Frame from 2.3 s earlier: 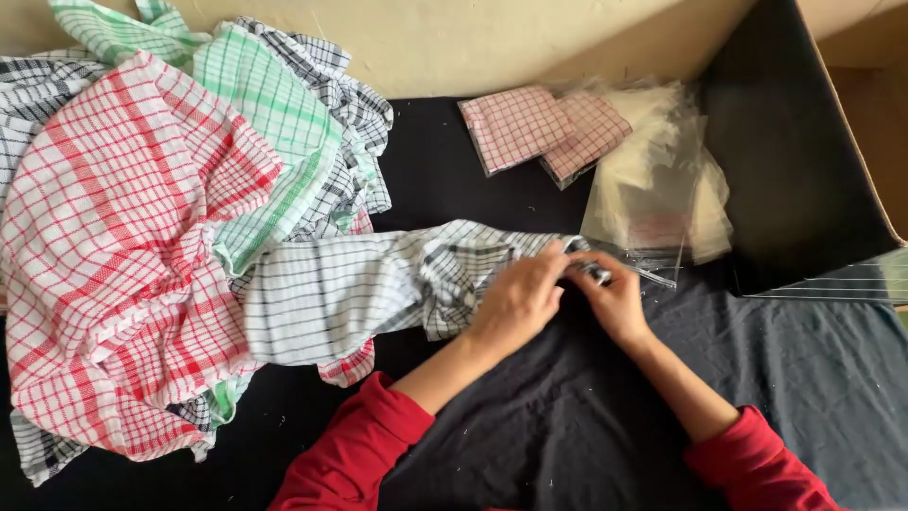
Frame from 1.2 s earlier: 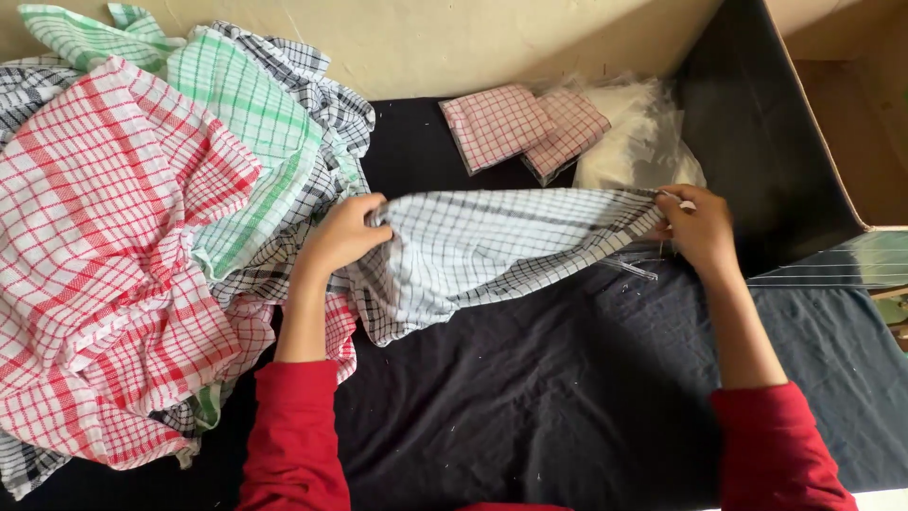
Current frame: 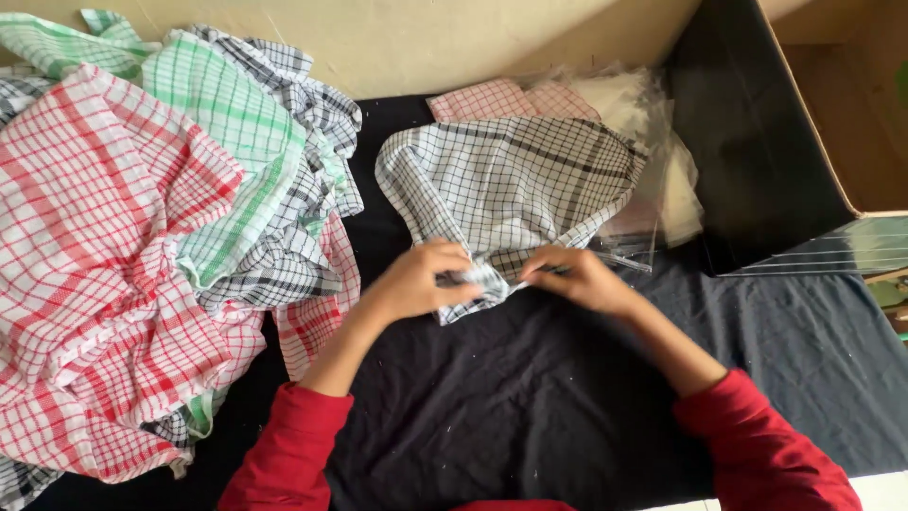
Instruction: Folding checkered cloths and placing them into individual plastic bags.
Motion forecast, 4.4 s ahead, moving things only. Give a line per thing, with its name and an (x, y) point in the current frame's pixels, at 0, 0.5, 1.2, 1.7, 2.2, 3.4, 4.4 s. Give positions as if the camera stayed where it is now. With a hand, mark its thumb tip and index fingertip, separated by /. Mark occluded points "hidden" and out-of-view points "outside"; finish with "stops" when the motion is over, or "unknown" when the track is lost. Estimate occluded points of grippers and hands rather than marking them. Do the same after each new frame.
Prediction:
black-and-white checkered cloth: (504, 199) (501, 221) (503, 248) (502, 247) (498, 328) (501, 316) (506, 317)
left hand: (479, 297)/(470, 284) (437, 313)/(444, 305) (444, 302)/(443, 287) (417, 277)/(424, 291) (441, 429)/(441, 434) (354, 178)/(360, 152) (505, 335)/(491, 278)
right hand: (526, 280)/(517, 274) (558, 311)/(555, 281) (577, 314)/(562, 297) (581, 348)/(574, 339) (614, 418)/(583, 410) (633, 160)/(641, 160) (615, 323)/(615, 295)

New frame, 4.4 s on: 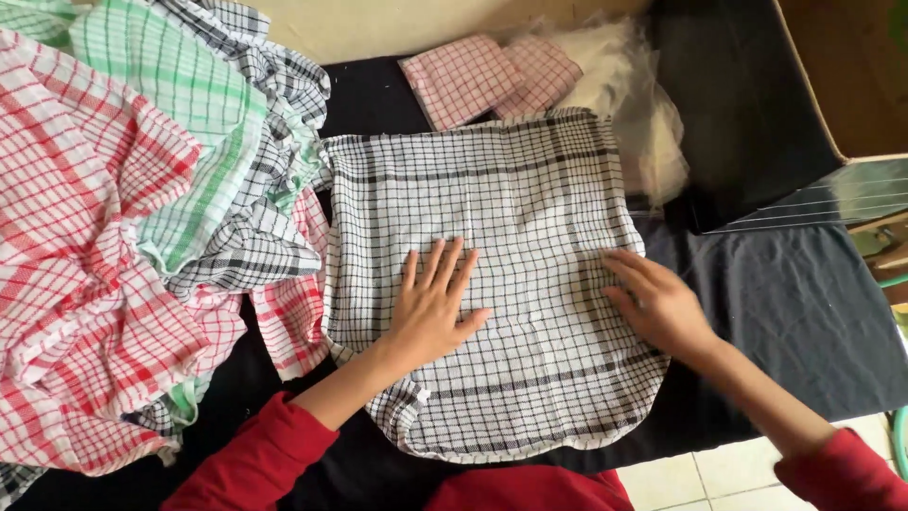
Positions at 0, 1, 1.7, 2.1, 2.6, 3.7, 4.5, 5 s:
black-and-white checkered cloth: (491, 291) (487, 282) (501, 259) (494, 246) (496, 235) (498, 296) (501, 290) (499, 288)
left hand: (491, 309)/(474, 251) (384, 410)/(380, 415) (365, 242)/(361, 243) (351, 258)/(342, 264) (330, 205)/(331, 202) (346, 338)/(319, 290) (366, 242)/(365, 227) (348, 240)/(341, 233)
right hand: (601, 290)/(601, 262) (635, 376)/(625, 375) (647, 248)/(649, 258) (624, 221)/(636, 215) (649, 147)/(641, 149) (662, 300)/(679, 270) (621, 218)/(626, 202) (629, 213)/(633, 204)

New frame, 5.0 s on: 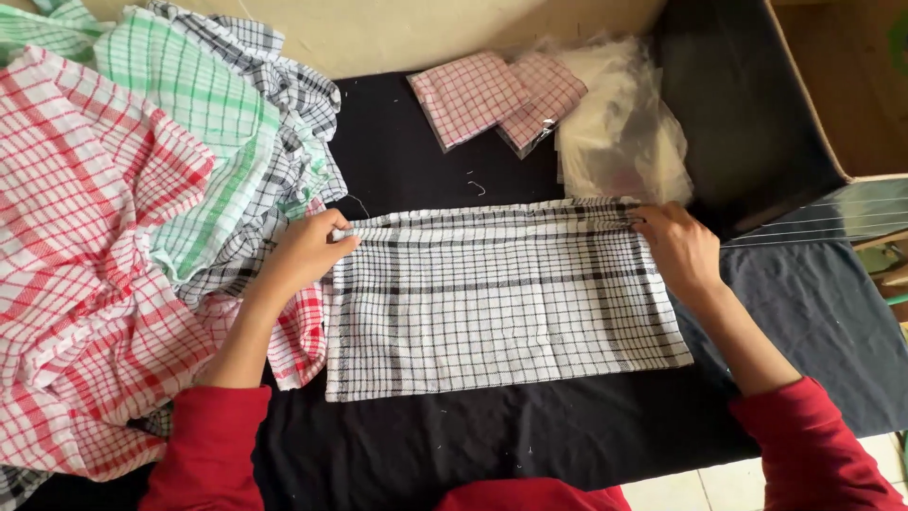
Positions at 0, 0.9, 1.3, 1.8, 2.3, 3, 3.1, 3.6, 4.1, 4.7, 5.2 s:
left hand: (356, 249)/(349, 242) (480, 300)/(481, 263) (374, 254)/(362, 213) (407, 245)/(396, 228) (383, 258)/(393, 252) (332, 315)/(386, 314) (339, 328)/(388, 323) (488, 321)/(490, 299) (357, 301)/(327, 270) (415, 306)/(407, 264) (364, 306)/(324, 313)
right hand: (634, 226)/(637, 217) (510, 282)/(503, 246) (595, 239)/(599, 204) (584, 225)/(580, 209) (628, 248)/(622, 242) (678, 327)/(622, 312) (676, 329)/(624, 312) (546, 308)/(528, 290) (599, 310)/(608, 264) (583, 313)/(585, 268) (616, 305)/(627, 262)

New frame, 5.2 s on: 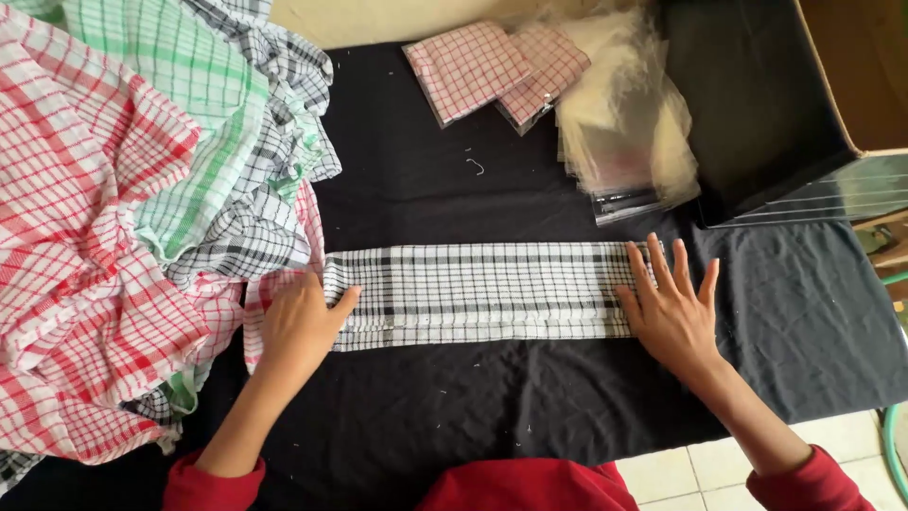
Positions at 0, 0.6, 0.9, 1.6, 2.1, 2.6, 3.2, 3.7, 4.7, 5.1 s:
black-and-white checkered cloth: (494, 294) (519, 288) (566, 286) (580, 290) (583, 290) (457, 290) (516, 288) stops
clear plastic bag: hidden hidden hidden hidden hidden hidden hidden hidden (628, 142) (437, 205)
left hand: (362, 289)/(321, 295) (407, 275)/(391, 210) (583, 316)/(583, 229) (574, 307)/(563, 250) (519, 284)/(497, 270) (378, 280)/(360, 265) (514, 272)/(526, 255) (531, 310)/(513, 251) (521, 312)/(523, 266) (459, 217)/(451, 181)
right hand: (618, 288)/(630, 244) (517, 289)/(507, 252) (586, 260)/(585, 255) (629, 269)/(652, 242) (544, 300)/(552, 257) (449, 308)/(460, 251) (542, 253)/(542, 252) (531, 258)/(544, 208) (620, 188)/(620, 179) (485, 263)/(478, 242)

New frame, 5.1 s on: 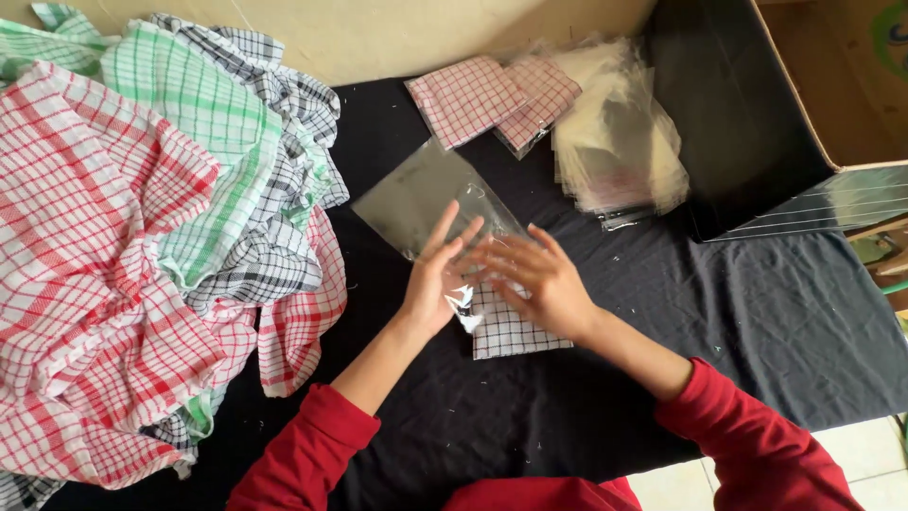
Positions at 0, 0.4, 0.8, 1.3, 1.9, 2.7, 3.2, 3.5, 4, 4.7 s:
black-and-white checkered cloth: (519, 307) (519, 307) (519, 307) (519, 309) (556, 306) (532, 251) (522, 253) (524, 247) (503, 242) (483, 232)
clear plastic bag: (440, 227) (448, 226) (465, 231) (447, 215) (440, 219) (427, 223) (427, 224) (436, 227) (450, 213) (480, 233)
left hand: (461, 238)/(453, 205) (453, 241)/(455, 193) (474, 249)/(468, 219) (441, 223)/(413, 177) (442, 226)/(417, 187) (461, 237)/(468, 222) (469, 243)/(473, 224) (482, 255)/(491, 229) (502, 269)/(498, 244) (524, 297)/(516, 254)
right hand: (487, 281)/(480, 262) (522, 232)/(516, 224) (542, 212)/(535, 203) (508, 287)/(511, 264) (557, 290)/(538, 267) (544, 238)/(541, 228) (533, 250)/(544, 235) (540, 246)/(555, 234) (527, 254)/(527, 247) (526, 261)/(526, 252)

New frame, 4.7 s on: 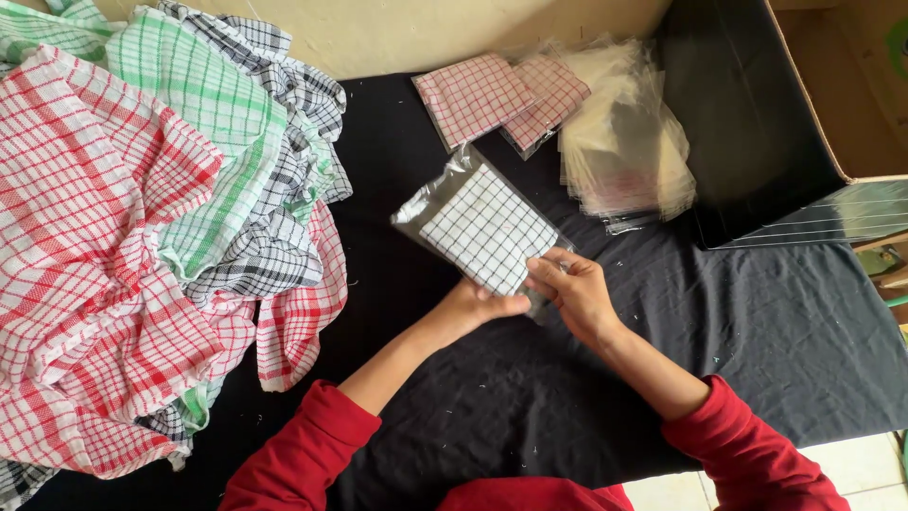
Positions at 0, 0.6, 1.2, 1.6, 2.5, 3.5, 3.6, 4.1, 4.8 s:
black-and-white checkered cloth: (488, 230) (505, 232) (443, 209) (486, 226) (485, 214) (507, 285) (504, 285) (499, 284) (535, 196)
clear plastic bag: (485, 231) (525, 252) (476, 213) (515, 233) (507, 211) (500, 256) (497, 260) (492, 260) (542, 169)
left hand: (528, 297)/(521, 253) (526, 284)/(521, 267) (464, 234)/(458, 240) (481, 244)/(492, 255) (477, 251)/(448, 277) (475, 242)/(446, 221) (464, 240)/(432, 192) (498, 282)/(489, 238) (498, 288)/(503, 249)
right hand: (530, 260)/(530, 252) (533, 255)/(534, 249) (508, 289)/(500, 299) (510, 259)/(500, 271) (512, 252)/(523, 197) (536, 227)/(548, 213) (537, 243)/(552, 199) (504, 275)/(502, 229) (577, 174)/(595, 157)

